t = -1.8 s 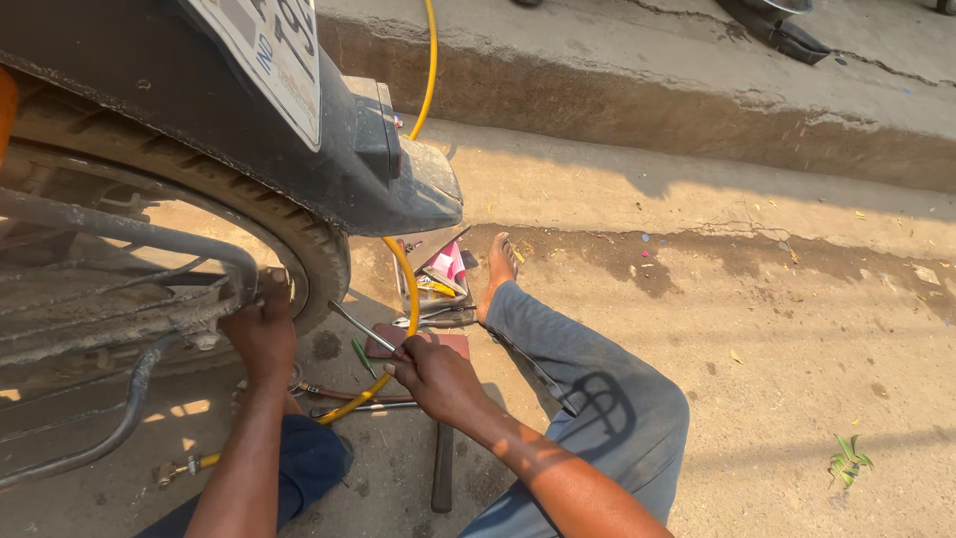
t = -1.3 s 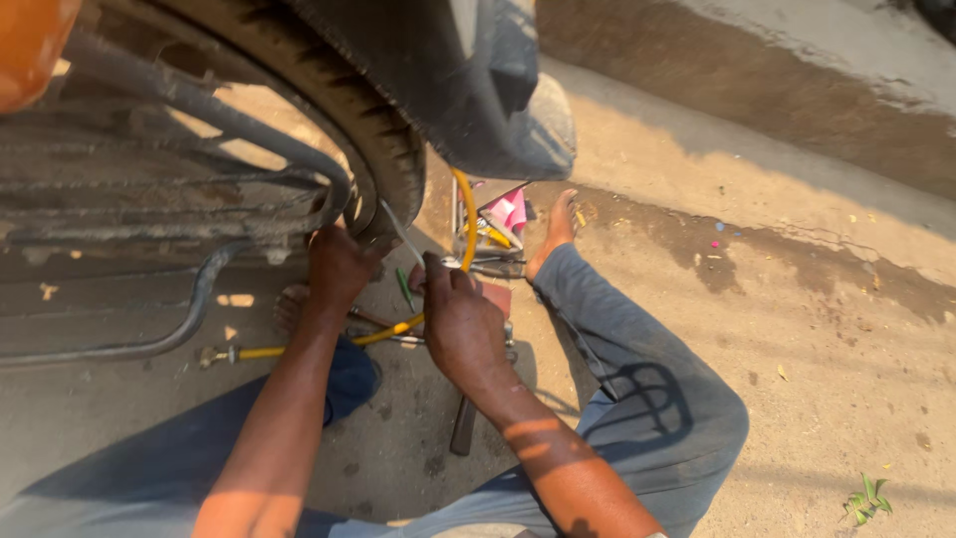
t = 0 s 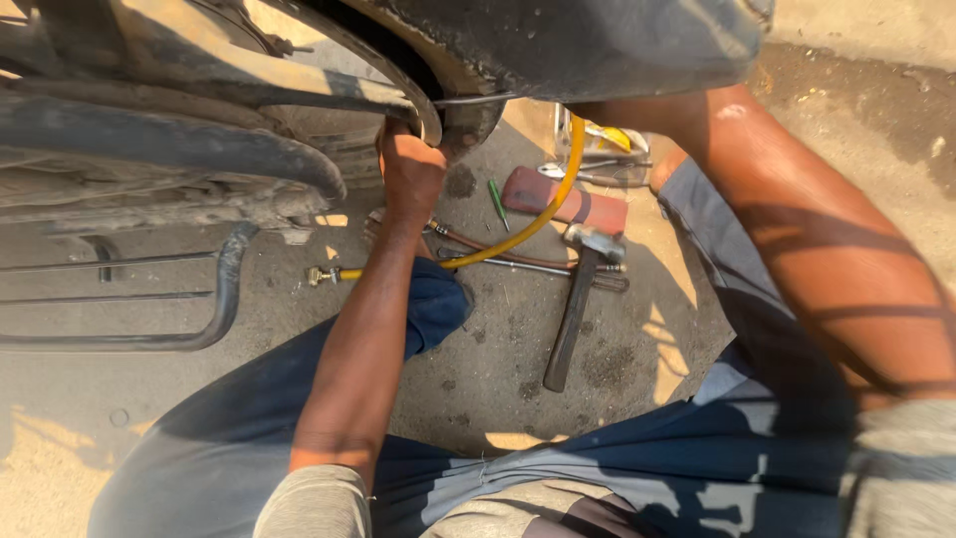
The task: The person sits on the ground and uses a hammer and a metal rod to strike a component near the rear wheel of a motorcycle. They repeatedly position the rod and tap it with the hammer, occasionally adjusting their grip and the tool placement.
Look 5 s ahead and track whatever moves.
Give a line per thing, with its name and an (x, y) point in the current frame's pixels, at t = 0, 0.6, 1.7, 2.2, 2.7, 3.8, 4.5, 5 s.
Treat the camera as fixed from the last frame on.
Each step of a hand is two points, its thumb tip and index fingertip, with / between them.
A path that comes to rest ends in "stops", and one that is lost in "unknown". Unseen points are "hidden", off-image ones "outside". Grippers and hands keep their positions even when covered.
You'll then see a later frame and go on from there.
flat screwdriver with dark red handle: (500, 97) (522, 204) (547, 208) (522, 210) hidden (506, 94) (502, 187) hidden
motorcycle rear wheel with black tire: (411, 67) (445, 78) hidden hidden (464, 99) hidden (444, 88) (453, 97)
left hand: (437, 132)/(422, 106) (456, 87)/(431, 27) unknown
right hand: (551, 115)/(556, 81) (531, 232)/(549, 226) (540, 235)/(568, 229) (499, 228)/(517, 206) (555, 106)/(558, 86) (531, 123)/(560, 112) (517, 216)/(536, 208) unknown

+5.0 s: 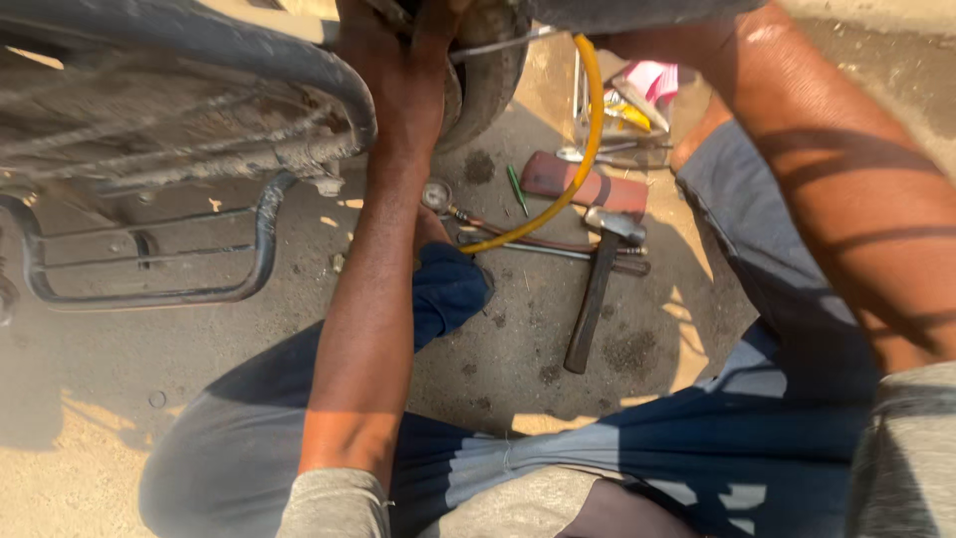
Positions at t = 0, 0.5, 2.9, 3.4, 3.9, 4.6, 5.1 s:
long steel tire lever rod: (553, 251) (553, 251) (557, 238) (577, 235) (608, 193) (480, 241) (461, 209)
motorcycle rear wheel with black tire: (478, 75) (454, 108) hidden hidden hidden (510, 79) (449, 85)
left hand: (458, 14)/(417, 9) (451, 164)/(399, 105) unknown

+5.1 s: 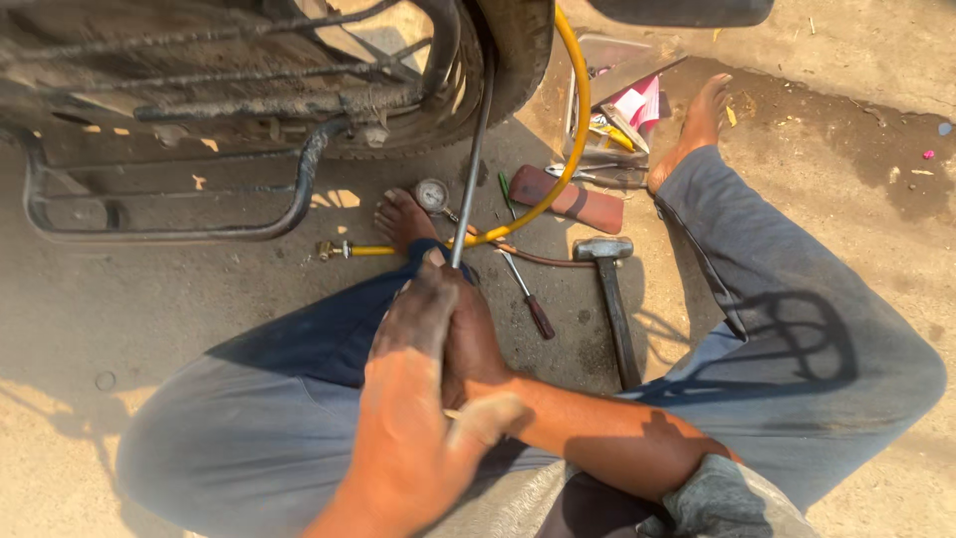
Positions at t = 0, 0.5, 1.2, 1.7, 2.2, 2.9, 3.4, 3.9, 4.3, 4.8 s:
flat screwdriver with dark red handle: (524, 290) (524, 290) (524, 290) (524, 290) (524, 290) (542, 159) (544, 154) (542, 161) (545, 132) (540, 145)
long steel tire lever rod: (469, 194) (479, 192) (395, 178) (326, 177) (323, 164) (318, 144) (323, 162) (330, 186) (359, 195) (369, 215)
motorcycle rear wheel with black tire: (485, 67) (485, 67) (527, 42) (526, 38) (504, 61) (462, 105) stops
left hand: (500, 342)/(438, 244) (491, 311)/(474, 282) (366, 254)/(338, 259) (278, 191)/(272, 170) (249, 174)/(236, 189) (263, 183)/(238, 196) (265, 209)/(241, 237) (289, 240)/(257, 254) (319, 280)/(281, 269) (334, 312)/(312, 269)
right hand: (434, 288)/(425, 311) (550, 134)/(522, 136) outside outside (556, 121)/(564, 119) (554, 175)/(547, 177) (553, 178)/(556, 157) (556, 174)/(556, 161) (560, 154)/(560, 129) (531, 164)/(504, 142)

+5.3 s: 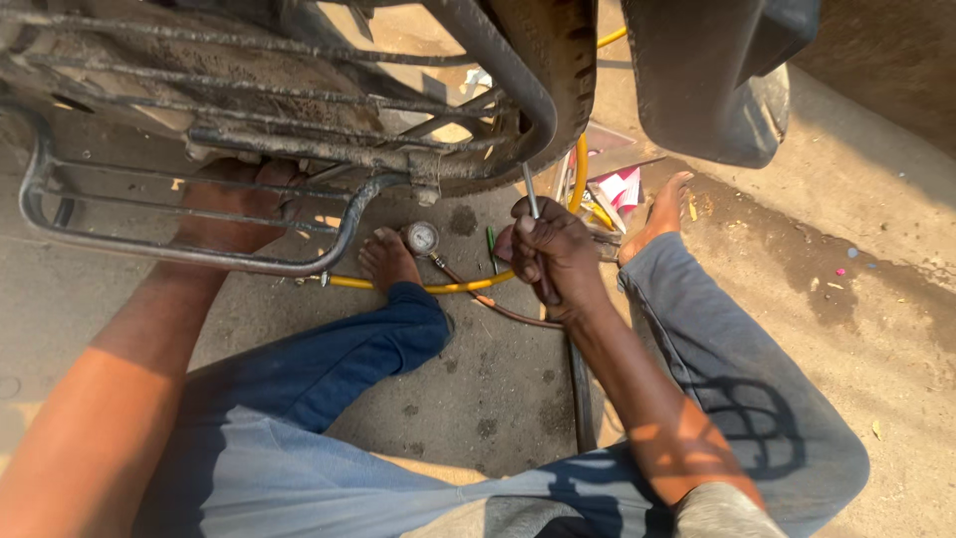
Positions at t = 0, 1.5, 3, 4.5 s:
flat screwdriver with dark red handle: (533, 206) (471, 167) (509, 190) (534, 216)
long steel tire lever rod: (326, 176) hidden hidden (341, 121)
left hand: (298, 189)/(297, 164) (395, 194)/(390, 203) (375, 155)/(375, 163) (336, 157)/(331, 157)
right hand: (531, 214)/(523, 214) (413, 196)/(426, 174) (487, 207)/(508, 196) (525, 220)/(524, 189)

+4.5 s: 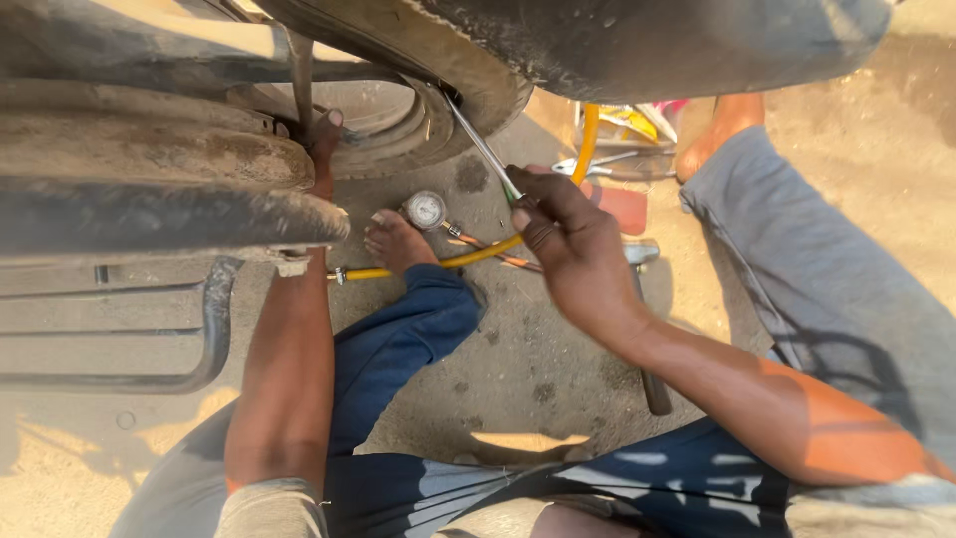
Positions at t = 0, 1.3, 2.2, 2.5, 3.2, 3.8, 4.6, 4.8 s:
flat screwdriver with dark red handle: (505, 179) (513, 161) (435, 121) (441, 103) (461, 117) (430, 159) (558, 169) (561, 157)
long steel tire lever rod: (302, 82) hidden (296, 15) (282, 14) (309, 29) (332, 16) (315, 42) (315, 42)
motorcycle rear wheel with black tire: (426, 75) (426, 75) (426, 75) (426, 75) (426, 75) (426, 75) outside outside
left hand: (309, 128)/(309, 128) (355, 112)/(362, 117) (363, 100)/(369, 103) (370, 107)/(376, 111) (367, 118)/(382, 119) (389, 112)/(403, 116) (503, 69)/(489, 29) (508, 92)/(494, 57)
right hand: (503, 180)/(498, 130) (518, 167)/(504, 189) (399, 142)/(409, 110) (421, 137)/(434, 101) (441, 169)/(466, 127) (428, 189)/(431, 161) (602, 200)/(560, 208) (594, 188)/(562, 188)

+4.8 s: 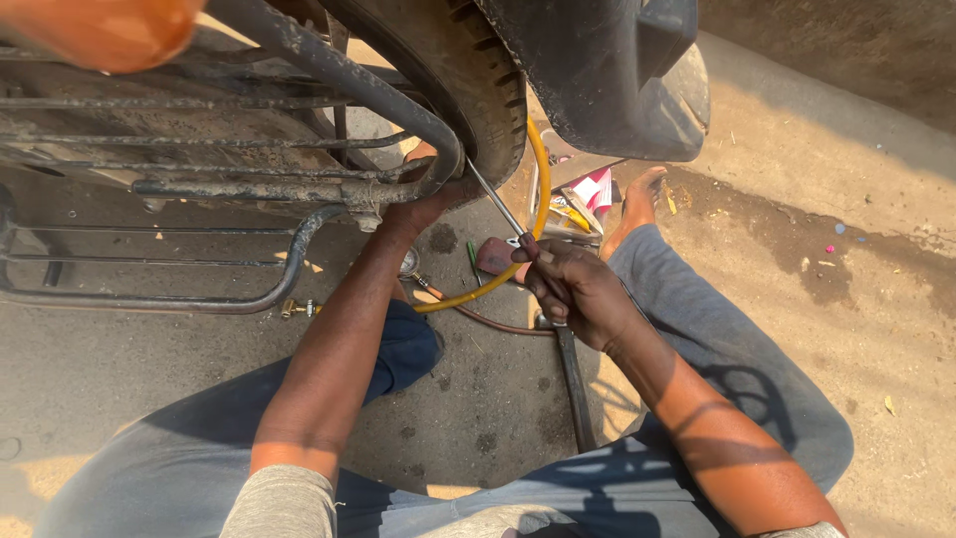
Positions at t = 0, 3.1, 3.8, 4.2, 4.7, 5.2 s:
flat screwdriver with dark red handle: (520, 232) hidden (534, 264) (519, 222) (492, 210) (401, 235)
motorcycle rear wheel with black tire: (456, 90) hidden hidden hidden (485, 146) (479, 201)

